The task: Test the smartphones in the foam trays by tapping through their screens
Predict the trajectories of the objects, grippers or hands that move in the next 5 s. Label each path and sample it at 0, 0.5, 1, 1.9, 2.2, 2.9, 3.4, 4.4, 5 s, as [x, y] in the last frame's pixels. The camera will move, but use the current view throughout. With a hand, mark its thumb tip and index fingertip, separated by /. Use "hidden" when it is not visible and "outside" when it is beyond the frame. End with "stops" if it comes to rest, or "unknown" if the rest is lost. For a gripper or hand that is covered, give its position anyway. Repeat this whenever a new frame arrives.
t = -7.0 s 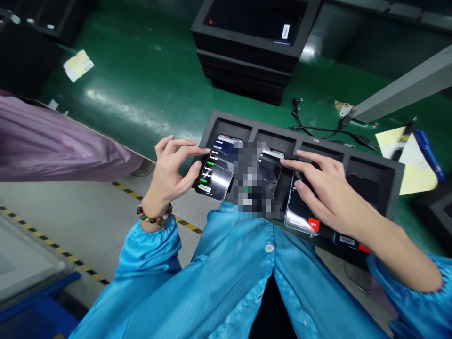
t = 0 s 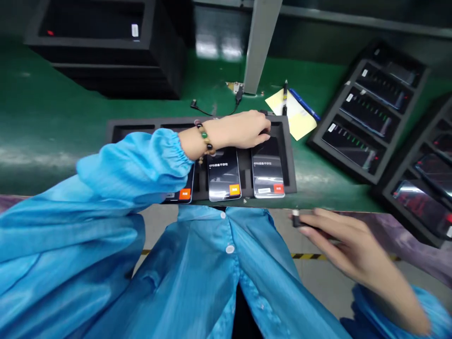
short black USB adapter cable: [302, 220] [276, 203] [281, 204] [279, 209] stops
short black USB adapter cable: hidden hidden [258, 112] [274, 229] [235, 221] [232, 205] [232, 207] [237, 207] [237, 207]
short black USB adapter cable: [215, 114] [215, 114] [215, 114] [215, 114] [215, 114] [215, 114] [215, 114] [230, 184] [188, 218]
right hand: [302, 230]/[291, 221] [276, 211]/[268, 206] [281, 212]/[282, 202] [274, 238]/[258, 217] [231, 228]/[228, 227] [233, 211]/[232, 209] [227, 213]/[228, 209] [192, 194]/[151, 153] [177, 228]/[178, 226]

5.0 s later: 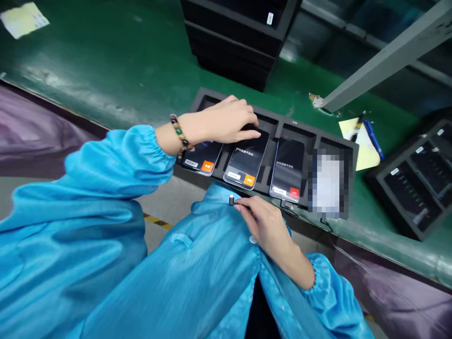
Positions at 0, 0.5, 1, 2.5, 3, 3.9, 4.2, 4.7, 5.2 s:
black foam tray with four smartphones: [268, 155] [268, 155] [268, 155] [268, 155] [268, 155] [274, 160] [282, 157] stops
short black USB adapter cable: [328, 227] [328, 227] [328, 227] [328, 227] [333, 223] [331, 223] [344, 226] [350, 227] [349, 227]
short black USB adapter cable: [236, 202] [240, 193] [237, 191] hidden hidden [264, 202] stops
left hand: [258, 137]/[255, 132] [264, 136]/[258, 135] [266, 139]/[258, 136] [291, 193]/[310, 185] [293, 189]/[314, 175] [187, 119]/[183, 124] [199, 120]/[194, 127] [196, 122]/[199, 125] [196, 121]/[200, 125]
right hand: [238, 208]/[235, 206] [241, 199]/[239, 196] [232, 195]/[237, 196] [351, 208]/[345, 193] [328, 222]/[337, 223] [321, 216]/[324, 216] [335, 215]/[333, 217] [339, 216]/[337, 217] [338, 215]/[338, 218]

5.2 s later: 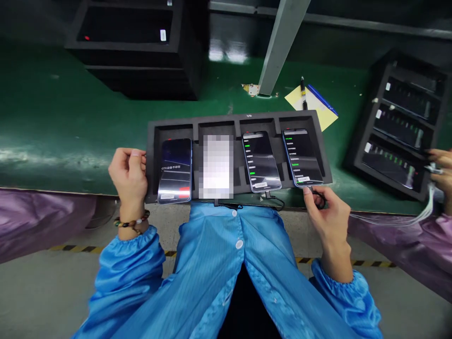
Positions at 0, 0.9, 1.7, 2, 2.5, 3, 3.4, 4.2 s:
short black USB adapter cable: [319, 198] [242, 228] [187, 207] [183, 207] [193, 212] stops
right hand: [305, 191]/[308, 193] [244, 236]/[240, 229] [183, 215]/[195, 217] [180, 215]/[191, 215] [231, 209]/[218, 199] [235, 199]/[223, 189] [231, 187]/[220, 172] [335, 175]/[337, 158]

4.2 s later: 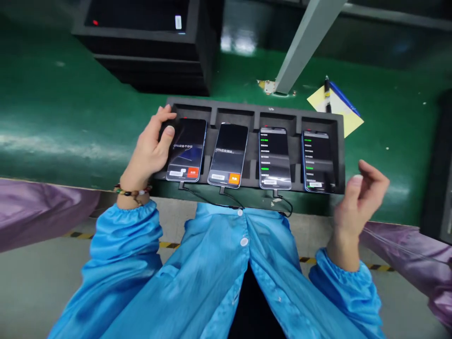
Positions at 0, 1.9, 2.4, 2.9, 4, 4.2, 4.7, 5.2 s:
black foam tray with four smartphones: [253, 147] [253, 147] [253, 147] [258, 155] [255, 146] [254, 144] [255, 144] [254, 149]
short black USB adapter cable: [286, 203] [347, 131] [352, 121] stops
left hand: [175, 130]/[174, 116] [222, 188]/[241, 192] [182, 199]/[179, 182] [175, 148]/[166, 123] [169, 125]/[166, 113] [169, 120]/[167, 111] [161, 117]/[166, 113] [165, 130]/[163, 121]
right hand: [355, 187]/[358, 169] [439, 61]/[368, 105] unknown

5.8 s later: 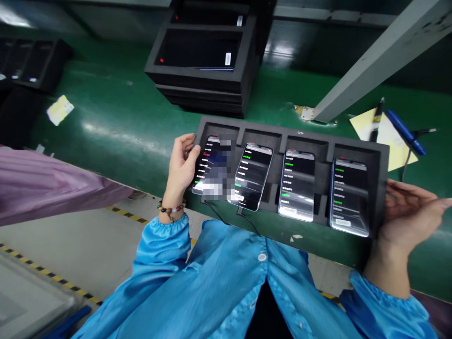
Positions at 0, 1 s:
short black USB adapter cable: [249, 220] [244, 212]
right hand: outside/[399, 189] [233, 226]/[242, 217]

